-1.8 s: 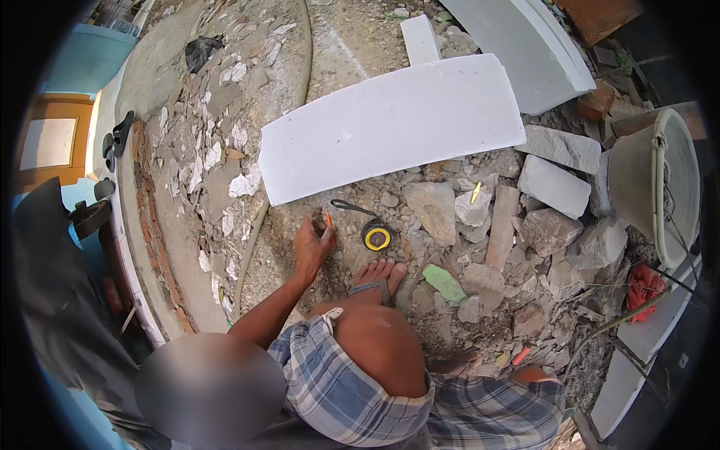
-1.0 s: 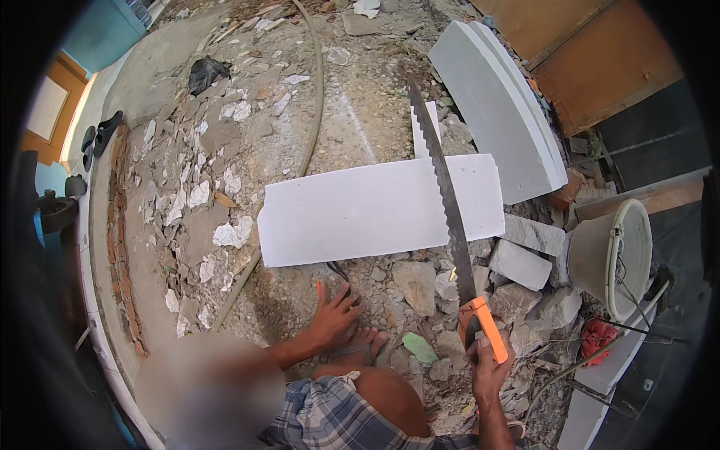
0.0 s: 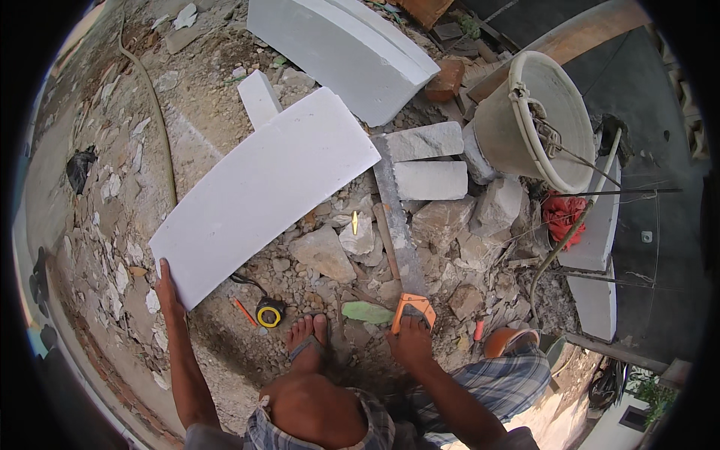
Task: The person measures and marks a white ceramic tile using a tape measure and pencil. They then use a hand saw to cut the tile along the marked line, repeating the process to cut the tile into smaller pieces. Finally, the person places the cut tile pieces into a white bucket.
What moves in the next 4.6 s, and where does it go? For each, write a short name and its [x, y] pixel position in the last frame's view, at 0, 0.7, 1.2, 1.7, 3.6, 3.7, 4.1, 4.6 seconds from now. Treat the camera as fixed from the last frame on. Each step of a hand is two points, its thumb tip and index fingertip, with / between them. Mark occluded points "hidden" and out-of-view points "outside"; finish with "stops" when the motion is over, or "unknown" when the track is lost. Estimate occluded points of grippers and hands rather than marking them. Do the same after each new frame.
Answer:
large white rectangular slab: [264, 193] [267, 200] [248, 186] [236, 169] [238, 160] [240, 159] [240, 157] [236, 153]
hand saw with orange handle: [401, 236] [401, 236] [401, 236] [401, 236] [342, 276] [344, 274] [345, 279] [353, 281]
broken gray-white block piece: [424, 142] [424, 142] [424, 142] [414, 142] [218, 244] stops
left hand: [164, 259]/[176, 264] [171, 269]/[183, 268] [146, 274]/[159, 274] [143, 246]/[154, 247] [145, 239]/[150, 242] [144, 235]/[147, 239] [141, 230]/[138, 240] [163, 146]/[155, 145]
right hand: [388, 332]/[403, 324] [347, 144]/[375, 128] [321, 106]/[359, 93] [440, 150]/[437, 111] [385, 330]/[389, 314] [394, 332]/[392, 317] [407, 340]/[407, 336] [427, 356]/[431, 351]

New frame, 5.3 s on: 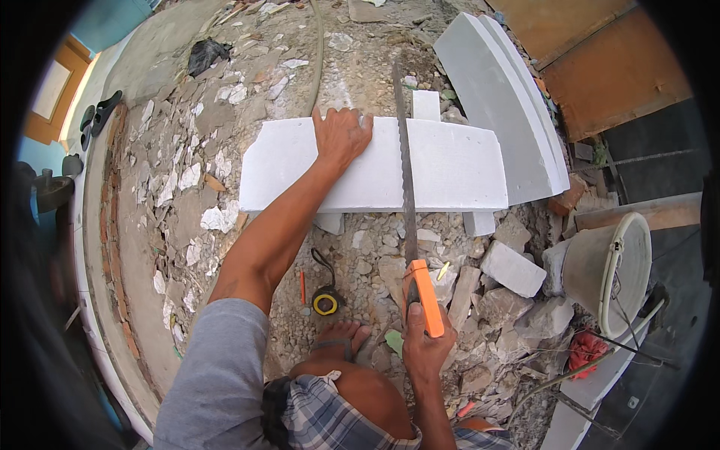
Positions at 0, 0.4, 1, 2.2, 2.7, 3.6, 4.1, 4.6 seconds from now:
hand saw with orange handle: [409, 208] [397, 219] [391, 228] [396, 223] [393, 242] [392, 276] [391, 279] [391, 240]
right hand: [413, 309]/[414, 317] [394, 314]/[398, 322] [391, 325]/[393, 332] [391, 326]/[395, 338] [390, 343]/[394, 353] [386, 368]/[391, 376] [384, 369]/[390, 376] [387, 338]/[389, 346]

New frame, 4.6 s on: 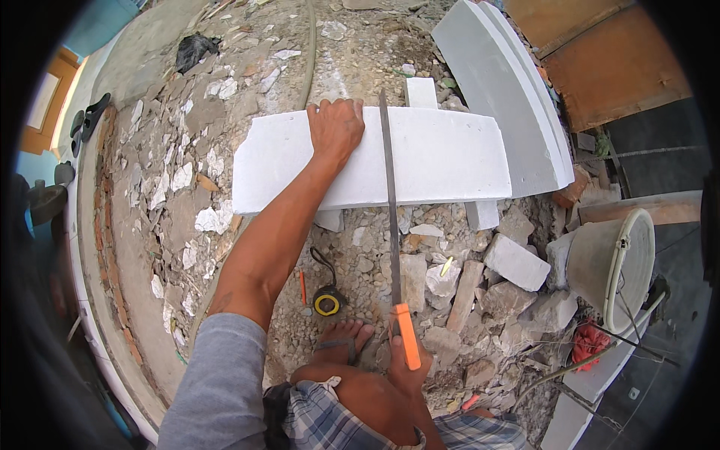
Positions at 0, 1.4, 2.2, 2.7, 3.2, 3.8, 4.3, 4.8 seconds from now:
hand saw with orange handle: [394, 236] [393, 215] [392, 205] [392, 224] [397, 257] [396, 237] [392, 201] [393, 213]
right hand: [392, 338]/[394, 345] [393, 319]/[396, 331] [395, 314]/[396, 325] [397, 331]/[397, 341] [394, 358]/[397, 365] [397, 335]/[398, 344] [395, 309]/[396, 324] [397, 323]/[398, 334]

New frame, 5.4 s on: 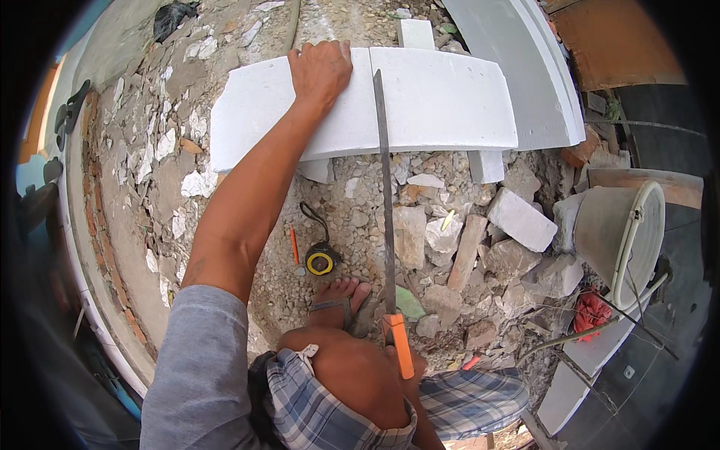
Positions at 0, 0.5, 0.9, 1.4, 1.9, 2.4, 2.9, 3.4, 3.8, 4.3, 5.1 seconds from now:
large white rectangular slab: [364, 103] [369, 101] [377, 102] [380, 102] [380, 102] [368, 104] [360, 74] [380, 82] [371, 128] [358, 110] [356, 107]
hand saw with orange handle: [389, 231] [383, 205] [401, 239] [470, 247] [479, 251] stops
left hand: [346, 42]/[332, 54] [346, 45]/[333, 58] [341, 47]/[328, 52] [376, 278]/[388, 253] [177, 120]/[181, 128] [232, 68]/[243, 93] [156, 52]/[188, 64] [170, 78]/[197, 67] [206, 121]/[224, 117] [212, 105]/[232, 106] [332, 279]/[327, 245]
right hand: [387, 338]/[390, 346] [388, 313]/[389, 322] [402, 369]/[413, 361] [414, 336]/[429, 337] [466, 271]/[473, 270] [486, 81]/[505, 97] [539, 70]/[522, 86] [532, 102]/[524, 121] [518, 143]/[511, 148] [494, 139]/[495, 146] [302, 238]/[307, 234]

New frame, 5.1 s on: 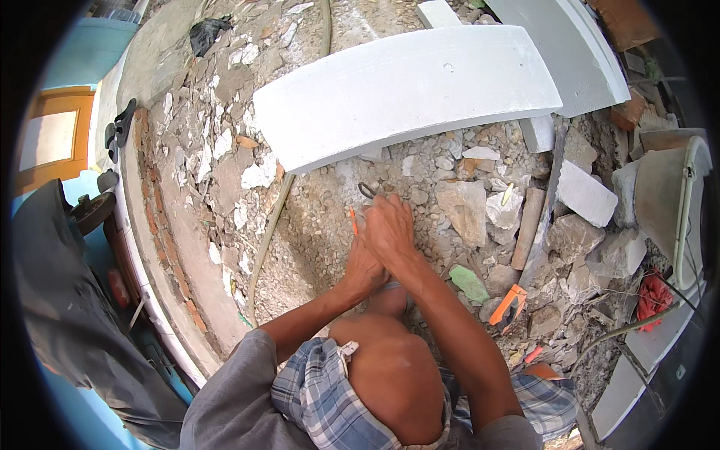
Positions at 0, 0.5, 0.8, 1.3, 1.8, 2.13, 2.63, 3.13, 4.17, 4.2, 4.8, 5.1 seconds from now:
yellow and black tape measure: [380, 247] [378, 252] [382, 237] [275, 181] [265, 171] [272, 176] [269, 172] [270, 171] [269, 172] [269, 171] [248, 101] [252, 104]
orange pencil: [354, 222] [394, 193] [419, 232] [591, 120] [581, 103] [575, 93] [461, 74] [444, 89] [450, 82] [458, 79] [502, 151] [495, 88]
left hand: [397, 261]/[391, 227] [386, 261]/[382, 243] [399, 243]/[387, 238] [285, 184]/[282, 184] [273, 167]/[268, 170] [278, 172]/[271, 178] [275, 166]/[270, 172] [276, 165]/[270, 169] [274, 164]/[268, 172] [274, 165]/[268, 172] [256, 96]/[252, 101] [258, 97]/[254, 102]
right hand: [365, 220]/[370, 216] [386, 204]/[393, 195] [399, 242]/[402, 237] [569, 111]/[566, 123] [560, 107]/[563, 120] [571, 94]/[571, 105] [448, 86]/[446, 101] [432, 108]/[442, 116] [438, 96]/[445, 105] [445, 93]/[450, 101] [475, 160]/[472, 161] [473, 95]/[469, 99]

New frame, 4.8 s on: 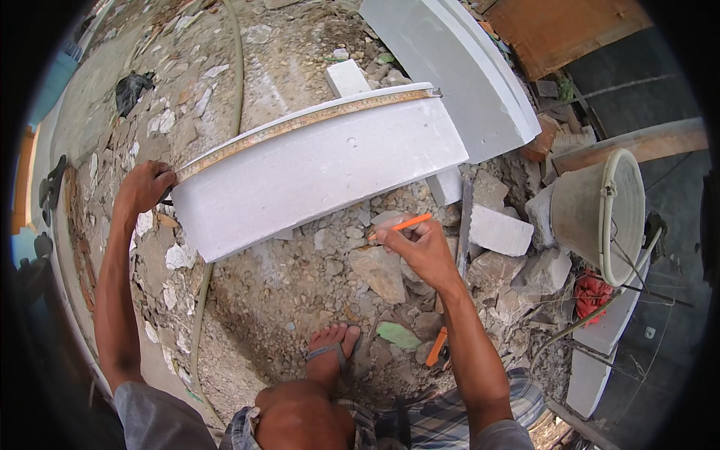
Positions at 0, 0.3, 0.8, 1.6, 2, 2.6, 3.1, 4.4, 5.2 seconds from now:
hand saw with orange handle: [462, 261] [462, 261] [462, 261] [462, 261] [462, 261] [462, 261] [462, 261] [474, 306] [345, 235]
yellow and black tape measure: [164, 182] [167, 184] [171, 184] [172, 183] [169, 182] [196, 236] [300, 303] [275, 323] [275, 323]
orange pencil: [405, 225] [389, 165] [315, 89] [312, 93] [309, 93] [429, 286] [378, 320] [310, 321] [310, 321]
left hand: [171, 177]/[168, 181] [173, 177]/[170, 180] [177, 179]/[172, 182] [175, 180]/[171, 184] [173, 179]/[169, 182] [205, 212]/[203, 224] [308, 307]/[289, 285] [260, 157]/[247, 137] [296, 110]/[281, 128]
right hand: [381, 234]/[378, 233] [375, 171]/[372, 173] [307, 103]/[326, 111] [308, 112]/[327, 116] [303, 107]/[320, 112] [411, 287]/[399, 296] [366, 323]/[370, 318] [448, 401]/[454, 399] [390, 325]/[396, 322]

